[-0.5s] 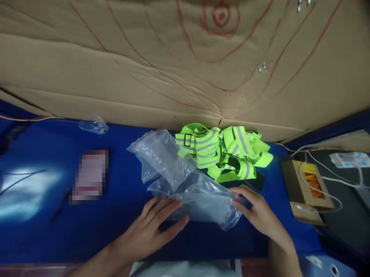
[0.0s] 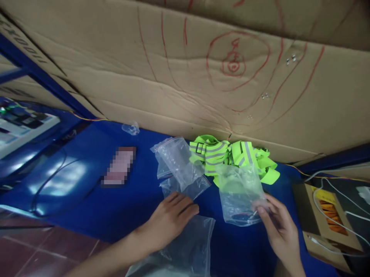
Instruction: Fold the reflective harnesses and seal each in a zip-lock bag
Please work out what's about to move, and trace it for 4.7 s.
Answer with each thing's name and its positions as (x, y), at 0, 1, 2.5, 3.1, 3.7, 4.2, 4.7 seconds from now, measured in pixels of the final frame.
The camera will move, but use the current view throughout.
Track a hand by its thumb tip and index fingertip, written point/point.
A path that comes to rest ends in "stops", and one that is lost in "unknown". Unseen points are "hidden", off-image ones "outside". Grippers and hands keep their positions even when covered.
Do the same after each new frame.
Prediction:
stack of clear zip-lock bags: (176, 164) (157, 163) (166, 153) (166, 151) (170, 155) (163, 153) (167, 178)
clear zip-lock bag: (241, 194) (182, 185) hidden hidden hidden hidden hidden
right hand: (259, 207)/(262, 194) (173, 161)/(170, 155) (161, 164)/(166, 167) (171, 158)/(168, 160) (174, 155)/(183, 130) (169, 161)/(175, 128) (174, 183)/(185, 156)

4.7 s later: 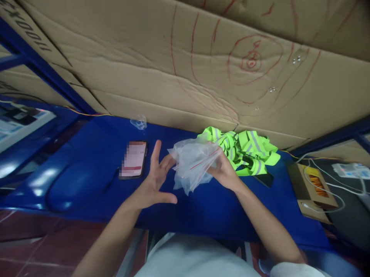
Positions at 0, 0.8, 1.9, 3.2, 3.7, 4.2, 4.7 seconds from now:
stack of clear zip-lock bags: (192, 163) (195, 201) (216, 210) (217, 204) (255, 211) (297, 191) (304, 195)
neon green reflective harness: (223, 145) (223, 145) (223, 145) (223, 145) (223, 145) (223, 145) (207, 156)
left hand: (184, 196)/(163, 140) (187, 195)/(184, 182) (220, 223)/(223, 204) (220, 218)/(222, 191) (210, 213)/(217, 195) (204, 199)/(212, 191) (196, 168)/(206, 158)
right hand: (203, 165)/(207, 143) (209, 205)/(210, 191) (215, 200)/(211, 178) (234, 199)/(238, 186) (271, 207)/(272, 196) (313, 183)/(344, 180) (220, 172)/(225, 156)

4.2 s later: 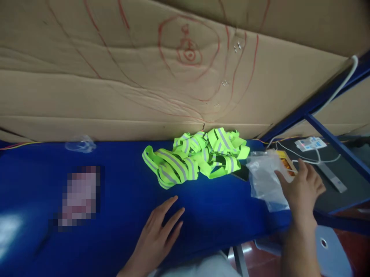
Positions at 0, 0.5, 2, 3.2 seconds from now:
neon green reflective harness: (172, 167) (174, 169) (195, 169) (183, 188)
left hand: (177, 223)/(185, 211) (167, 185)/(176, 171) (196, 163)/(213, 157) (189, 155)/(192, 145)
right hand: (280, 171)/(304, 161) (192, 185)/(194, 165) (219, 159)/(211, 139) (196, 152)/(194, 126)

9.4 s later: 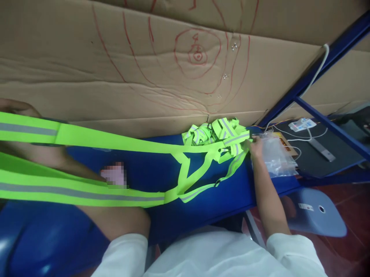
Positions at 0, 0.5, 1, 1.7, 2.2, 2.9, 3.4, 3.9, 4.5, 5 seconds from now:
neon green reflective harness: (168, 169) (169, 167) (185, 174) (194, 171) (190, 173) (187, 173) (186, 169) (200, 159) (202, 155) (197, 154)
right hand: (245, 138)/(248, 137) (263, 133)/(260, 136) (275, 112)/(272, 100) (209, 128)/(197, 108) (209, 128)/(201, 102) (204, 132)/(192, 107) (190, 139)/(191, 107) (210, 120)/(207, 114) (216, 128)/(215, 126) (214, 124)/(211, 130)

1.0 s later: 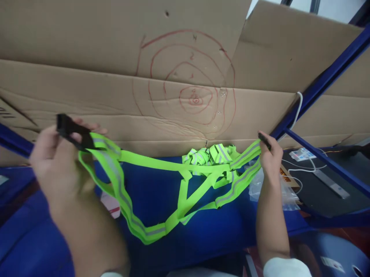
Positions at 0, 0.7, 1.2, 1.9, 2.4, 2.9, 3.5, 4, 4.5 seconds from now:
neon green reflective harness: (173, 192) (183, 192) (179, 193) (177, 193) (177, 189) (190, 181) (192, 177) (186, 175) (191, 172)
left hand: (96, 130)/(91, 120) (189, 154)/(189, 146) (182, 153)/(182, 145) (182, 152)/(185, 144) (184, 152)/(187, 143) (194, 162)/(191, 129) (197, 164)/(198, 159) (198, 158)/(199, 147) (201, 156)/(204, 145)
right hand: (261, 142)/(258, 132) (201, 153)/(191, 137) (201, 153)/(193, 133) (197, 156)/(186, 137) (184, 161)/(186, 136) (201, 147)/(201, 141) (206, 153)/(207, 151) (204, 150)/(202, 155) (206, 144)/(202, 145)

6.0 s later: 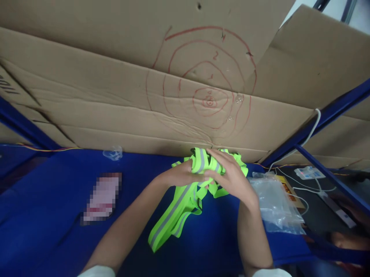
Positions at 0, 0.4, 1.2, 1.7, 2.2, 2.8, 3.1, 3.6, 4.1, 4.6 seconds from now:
neon green reflective harness: (188, 192) (192, 187) (193, 186) (187, 188) (188, 188) (194, 179) (199, 181) (193, 185) (184, 180) (212, 182)
left hand: (212, 179)/(213, 177) (211, 184)/(216, 184) (209, 182)/(218, 182) (205, 178)/(210, 179) (205, 180)/(210, 178) (207, 179)/(212, 176) (211, 187)/(217, 187) (210, 184)/(213, 191) unknown
right hand: (206, 168)/(205, 149) (204, 164)/(204, 159) (211, 154)/(208, 151) (197, 165)/(195, 155) (191, 181)/(190, 153) (202, 156)/(201, 148) (210, 150)/(207, 155) (193, 180)/(194, 151) (184, 188)/(180, 154) (215, 161)/(213, 151)

